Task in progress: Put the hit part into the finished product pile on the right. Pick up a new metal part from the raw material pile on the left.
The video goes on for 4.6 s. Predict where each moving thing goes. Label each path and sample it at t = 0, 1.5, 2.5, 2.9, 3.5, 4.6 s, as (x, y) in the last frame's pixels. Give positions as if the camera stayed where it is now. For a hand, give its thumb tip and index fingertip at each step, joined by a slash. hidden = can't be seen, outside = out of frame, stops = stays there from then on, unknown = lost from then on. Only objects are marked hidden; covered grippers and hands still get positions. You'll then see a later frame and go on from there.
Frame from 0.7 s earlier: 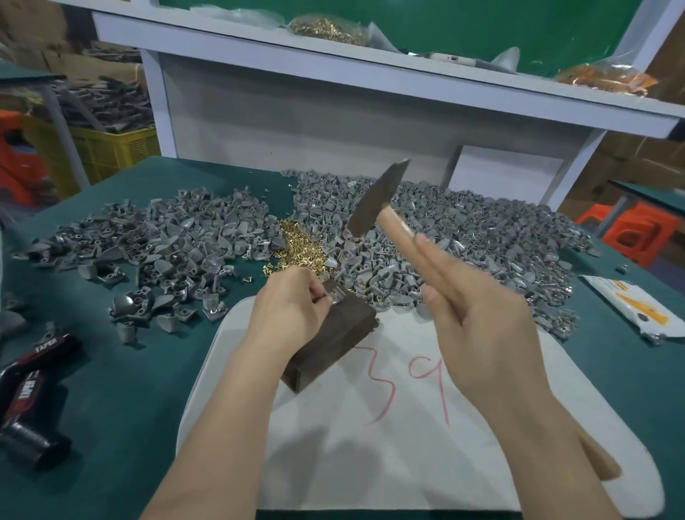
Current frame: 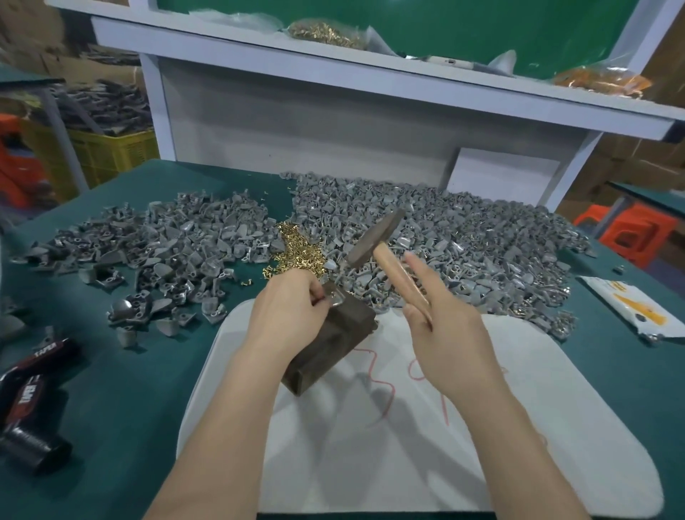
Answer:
wooden-handled hammer: (420, 300) (411, 326) (433, 350) stops
small gray metal part: (335, 298) (334, 276) hidden hidden hidden hidden
small gray metal part: hidden hidden hidden (222, 245) (331, 274) (290, 263)
left hand: (327, 296)/(326, 300) (327, 273)/(328, 272) (214, 236)/(206, 215) (229, 241)/(220, 220) (331, 275)/(333, 267) (284, 262)/(310, 257)
right hand: (406, 304)/(399, 245) (379, 284)/(379, 269) unknown

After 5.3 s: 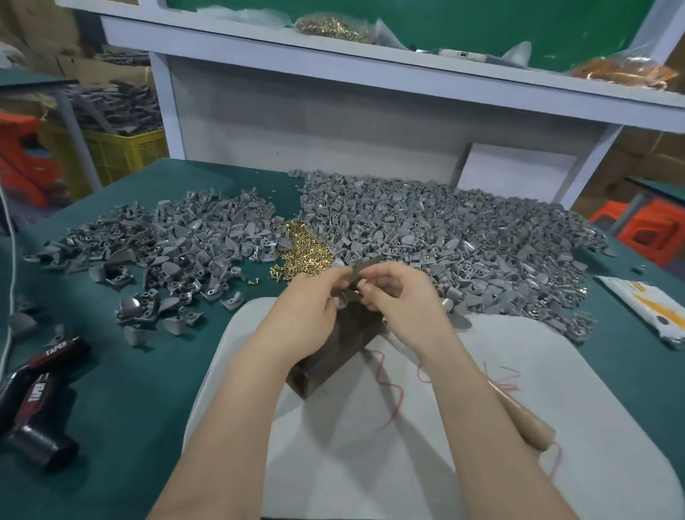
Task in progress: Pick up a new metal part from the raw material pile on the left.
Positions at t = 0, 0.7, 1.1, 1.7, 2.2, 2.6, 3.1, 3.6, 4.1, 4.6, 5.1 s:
wooden-handled hammer: (449, 365) (449, 365) (449, 365) (449, 365) (449, 365) (449, 365) (449, 365) (427, 332) (437, 345) (439, 308) (438, 305)
small gray metal part: (349, 292) (343, 295) (337, 299) (334, 298) (335, 300) (334, 299) (334, 298) (340, 299) (336, 301) (336, 294) (336, 295)
tiny brass rivet: (360, 284) (350, 270) (340, 294) hidden hidden hidden hidden hidden hidden hidden hidden
left hand: (330, 295)/(353, 266) (348, 268)/(354, 278) (336, 297)/(333, 295) (331, 294)/(331, 297) stops
right hand: (362, 289)/(357, 279) (352, 274)/(352, 269) (345, 286)/(339, 289) (342, 291)/(338, 295) (344, 291)/(337, 298) (345, 289)/(339, 293) (346, 287)/(339, 284) (390, 318)/(402, 323) (402, 325)/(376, 268) (408, 293)/(398, 230) (408, 290)/(396, 255)

